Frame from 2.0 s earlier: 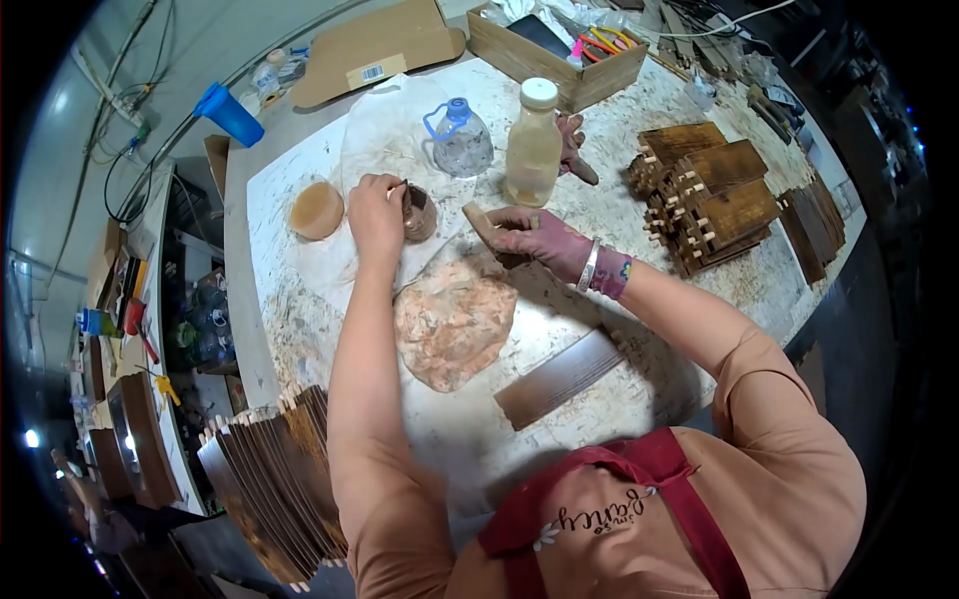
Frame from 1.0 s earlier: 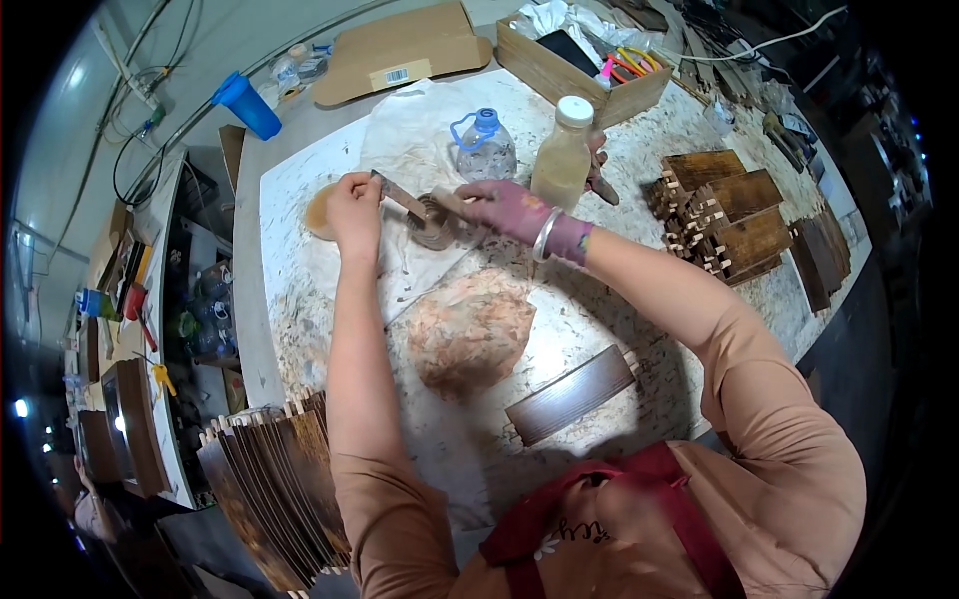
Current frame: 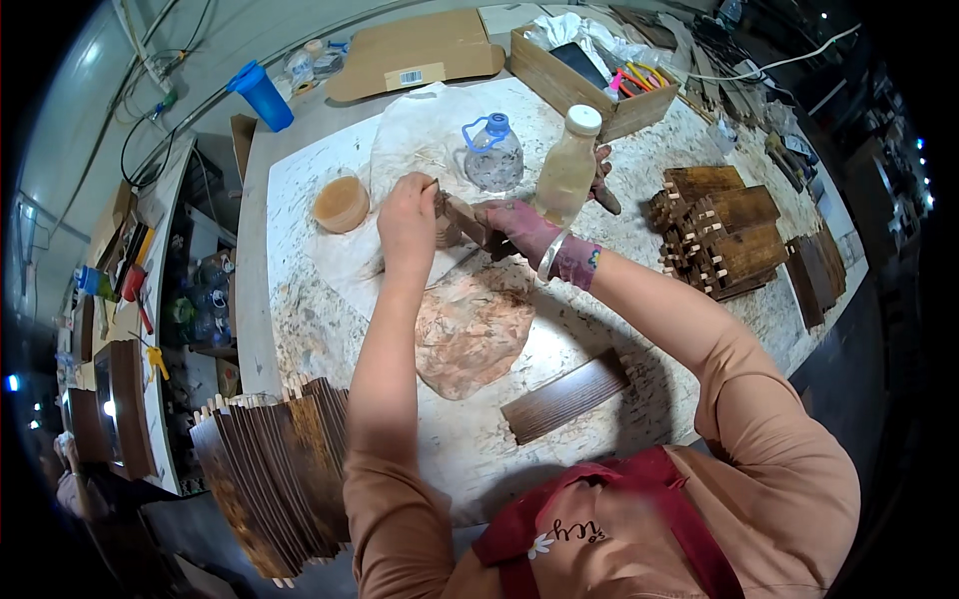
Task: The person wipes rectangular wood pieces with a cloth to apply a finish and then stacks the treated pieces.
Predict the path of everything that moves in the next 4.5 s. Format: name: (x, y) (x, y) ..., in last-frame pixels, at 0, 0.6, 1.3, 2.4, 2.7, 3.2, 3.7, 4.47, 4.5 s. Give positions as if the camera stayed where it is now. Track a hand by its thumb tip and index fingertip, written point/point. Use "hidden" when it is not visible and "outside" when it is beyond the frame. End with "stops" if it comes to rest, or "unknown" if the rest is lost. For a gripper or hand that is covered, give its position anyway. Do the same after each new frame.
small tan sanding block: (469, 222) (562, 259) (625, 358) (541, 439) (643, 384) (519, 420) (522, 349) (575, 337) (572, 337)
stained peach cloth: (472, 331) (472, 331) (472, 331) (472, 331) (472, 331) (472, 331) (472, 331) (476, 394) (500, 395)
glossy brown wood slat: (565, 397) (565, 397) (585, 380) (562, 389) (562, 388) (557, 393) stops
left hand: (433, 187)/(430, 185) (456, 224)/(437, 203) (563, 415)/(566, 386) (544, 384)/(546, 358) (542, 389)/(543, 363) (605, 440)/(592, 414) (575, 416)/(571, 392) (468, 421)/(451, 403) (490, 420)/(475, 398)
right hand: (477, 209)/(467, 220) (594, 249)/(562, 259) (634, 360)/(620, 352) (561, 444)/(544, 442) (653, 396)/(649, 388) (549, 432)/(523, 427) (548, 357)/(536, 335) (589, 347)/(573, 333) (587, 349)/(572, 334)

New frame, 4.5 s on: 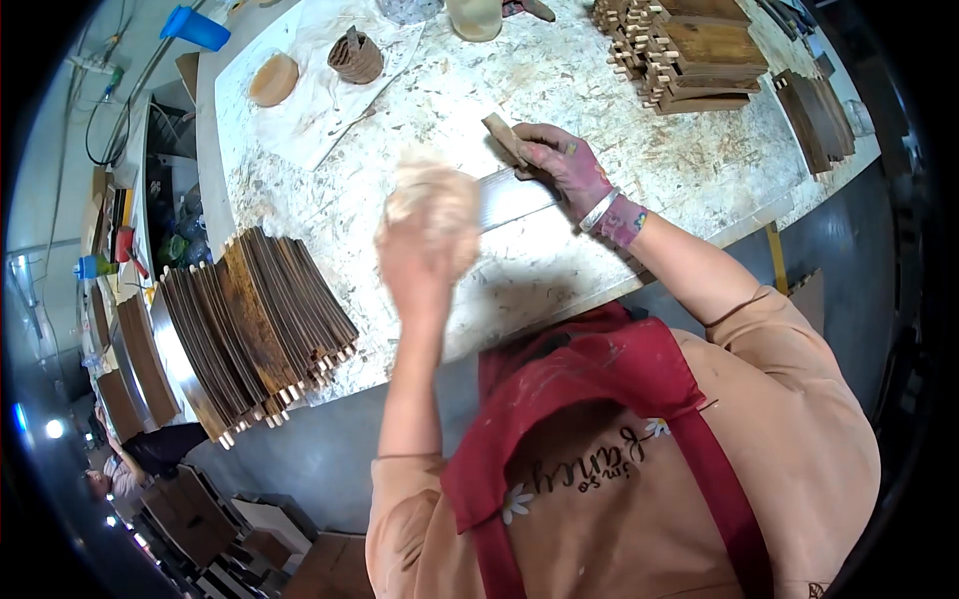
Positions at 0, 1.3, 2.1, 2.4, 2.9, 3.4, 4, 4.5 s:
small tan sanding block: (506, 139) (513, 126) (520, 132) (503, 137) (507, 136) (451, 228) (468, 201) (625, 165)
stained peach cloth: (436, 213) (511, 220) (439, 177) (428, 218) (422, 215) (394, 201) (530, 89) (530, 89)
glossy brown wood slat: (491, 202) (505, 200) (516, 190) (502, 198) (497, 198) (522, 187) (536, 184) (536, 218)
left hand: (434, 245)/(413, 221) (499, 257)/(507, 224) (437, 196)/(418, 182) (439, 227)/(425, 226) (447, 220)/(429, 221) (403, 175)/(390, 179) (488, 89)/(478, 65) (514, 216)/(506, 194)
right hand: (522, 146)/(511, 140) (534, 119)/(521, 134) (540, 135)/(510, 130) (527, 138)/(508, 137) (531, 138)/(510, 133) (463, 232)/(452, 219) (480, 201)/(468, 200) (641, 171)/(619, 162)

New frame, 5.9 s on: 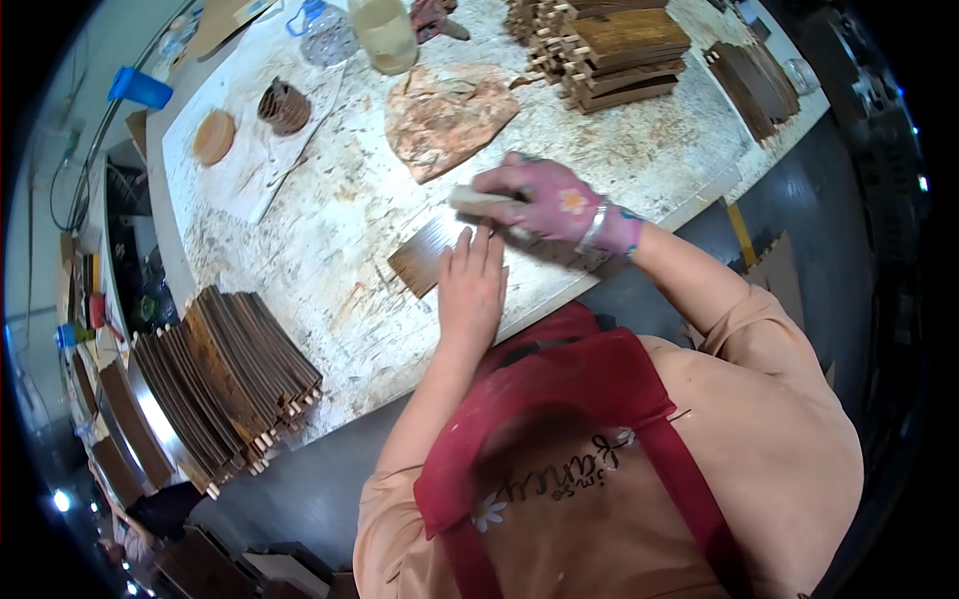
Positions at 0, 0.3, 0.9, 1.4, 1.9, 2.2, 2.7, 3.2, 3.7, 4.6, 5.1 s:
small tan sanding block: (479, 202) (399, 256) (407, 275) (391, 177) (488, 159) (480, 171) (424, 311) (531, 173) (543, 203) (681, 69) (665, 67)
stained peach cloth: (448, 117) (448, 117) (448, 117) (448, 117) (419, 129) (399, 272) (492, 181) (446, 104) stops
glossy brown wood slat: (447, 244) (452, 237) (461, 232) (438, 245) (448, 240) (459, 233) (462, 231) (464, 229) (198, 347) hidden hidden
left hand: (499, 269)/(494, 239) (500, 269)/(495, 240) (522, 271)/(502, 238) (483, 258)/(470, 225) (420, 150)/(407, 128) (410, 320)/(397, 301) (490, 204)/(499, 171) (460, 269)/(433, 223) (224, 367)/(202, 373) (520, 53)/(523, 82) (542, 56)/(536, 84)
right hand: (489, 226)/(473, 193) (406, 257)/(409, 241) (447, 282)/(412, 285) (412, 182)/(400, 163) (511, 161)/(490, 159) (506, 169)/(481, 167) (431, 323)/(424, 298) (554, 169)/(521, 165) (572, 184)/(533, 192) (693, 74)/(677, 72) (678, 64)/(655, 59)

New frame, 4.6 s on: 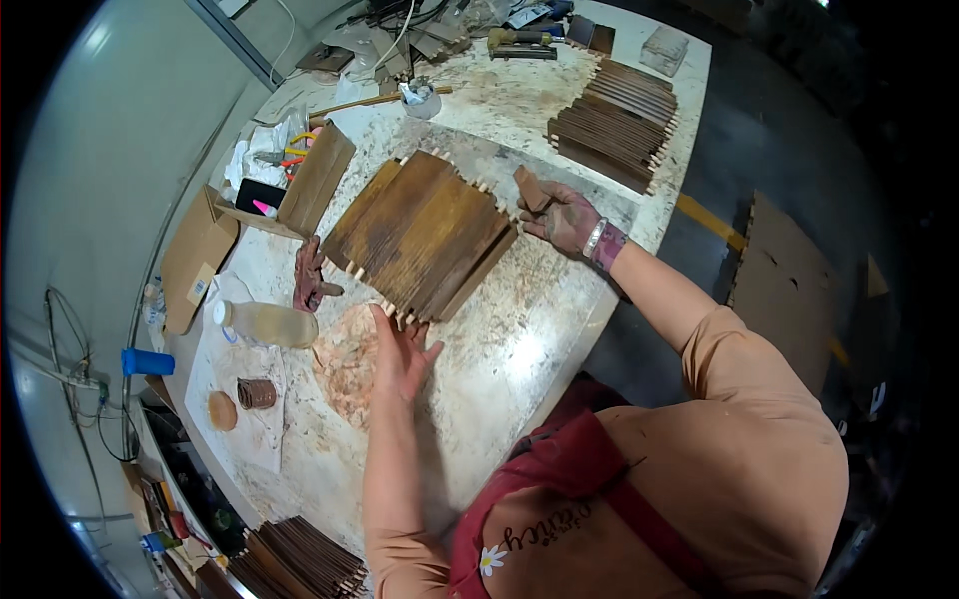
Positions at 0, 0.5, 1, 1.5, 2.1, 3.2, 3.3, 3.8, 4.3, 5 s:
small tan sanding block: (530, 189) (513, 202) (496, 309) (447, 349) (398, 384) (398, 470) (424, 410) (360, 496) (316, 458) (324, 473)
stack of brown wood slats: (456, 262) (458, 256) (437, 374) (394, 441) (400, 424) (401, 433) (403, 430) (403, 436) stops
glossy brown wood slat: (442, 249) (439, 254) (421, 381) (374, 440) (388, 422) (395, 427) (397, 424) (392, 438) (385, 450) (389, 441)
left hand: (373, 305)/(405, 302) (387, 302)/(412, 303) (381, 445)/(392, 424) (344, 497)/(295, 480) (421, 451)/(362, 406) (372, 419)/(367, 385) (374, 419)/(367, 386) (464, 448)/(429, 419) (448, 456)/(416, 430) (331, 386)/(327, 371)
right hand: (544, 186)/(530, 193) (521, 192)/(502, 197) (505, 305)/(493, 309) (452, 345)/(460, 356) (405, 397)/(402, 367) (432, 467)/(404, 467) (457, 417)/(429, 411) (390, 491)/(355, 485) (335, 460)/(313, 461) (342, 493)/(328, 466)

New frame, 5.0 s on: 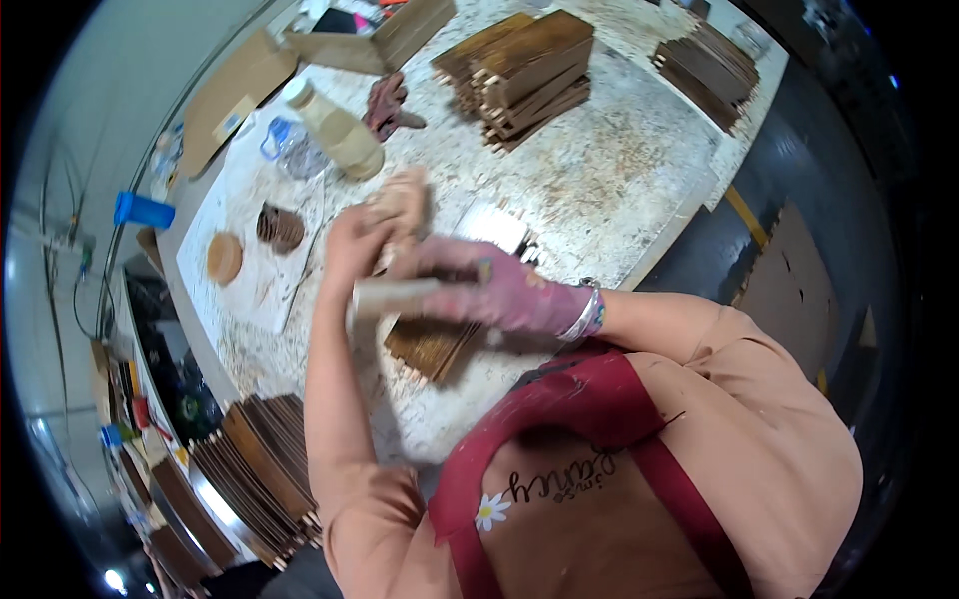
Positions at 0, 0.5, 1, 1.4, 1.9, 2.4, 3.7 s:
small tan sanding block: (393, 297) (386, 406) (509, 140) (457, 163) (529, 165) (528, 188) (447, 244)
stained peach cloth: (396, 213) (529, 261) (369, 176) (412, 377) (367, 276) stops
stack of brown wood slats: (457, 299) (457, 299) (457, 299) (473, 290) (477, 283) stops
glossy brown wood slat: (454, 291) (454, 291) (454, 291) (465, 284) (470, 263) (461, 268) (450, 292)
left hand: (381, 226)/(376, 211) (518, 268)/(537, 211) (369, 188)/(346, 153) (393, 385)/(389, 345) (490, 333)/(460, 260) (463, 313)/(422, 256) (494, 314)/(496, 273)
right hand: (419, 324)/(395, 291) (407, 413)/(378, 392) (524, 151)/(494, 151) (492, 160)/(461, 157) (556, 166)/(533, 156) (547, 184)/(523, 172) (454, 247)/(444, 224)

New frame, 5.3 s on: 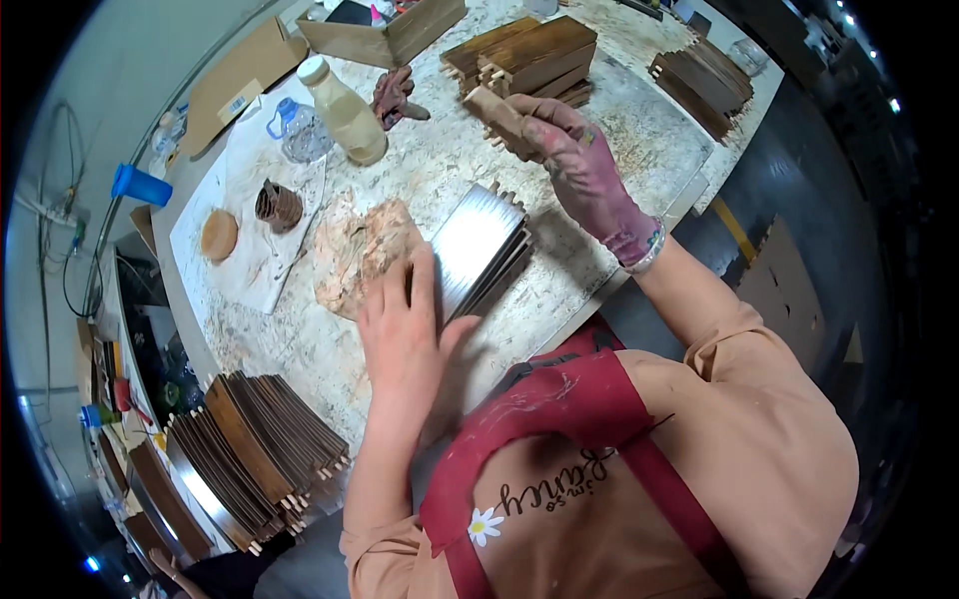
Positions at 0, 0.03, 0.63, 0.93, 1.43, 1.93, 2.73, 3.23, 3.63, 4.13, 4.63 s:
small tan sanding block: (502, 121) (497, 120) (539, 154) (489, 171) (564, 229) (557, 181) (434, 285) (433, 301) (434, 303) (516, 172) (552, 185)
glossy brown wood slat: (462, 253) (461, 251) (457, 274) (466, 264) (467, 261) (472, 250) (233, 418) (230, 431) (231, 440) (241, 442) (232, 439)
left hand: (466, 322)/(412, 256) (467, 321)/(418, 255) (414, 290)/(397, 260) (479, 319)/(439, 257) (470, 312)/(434, 253) (491, 302)/(458, 246) (228, 421)/(199, 378) (228, 425)/(199, 397) (244, 422)/(199, 399) (283, 430)/(238, 397) (273, 434)/(236, 408)
right hand: (532, 119)/(514, 106) (533, 123)/(514, 108) (569, 159)/(544, 145) (508, 176)/(499, 164) (579, 245)/(563, 212) (573, 195)/(558, 163) (459, 283)/(435, 259) (455, 296)/(433, 280) (456, 296)/(434, 287) (540, 176)/(519, 164) (572, 178)/(551, 168)

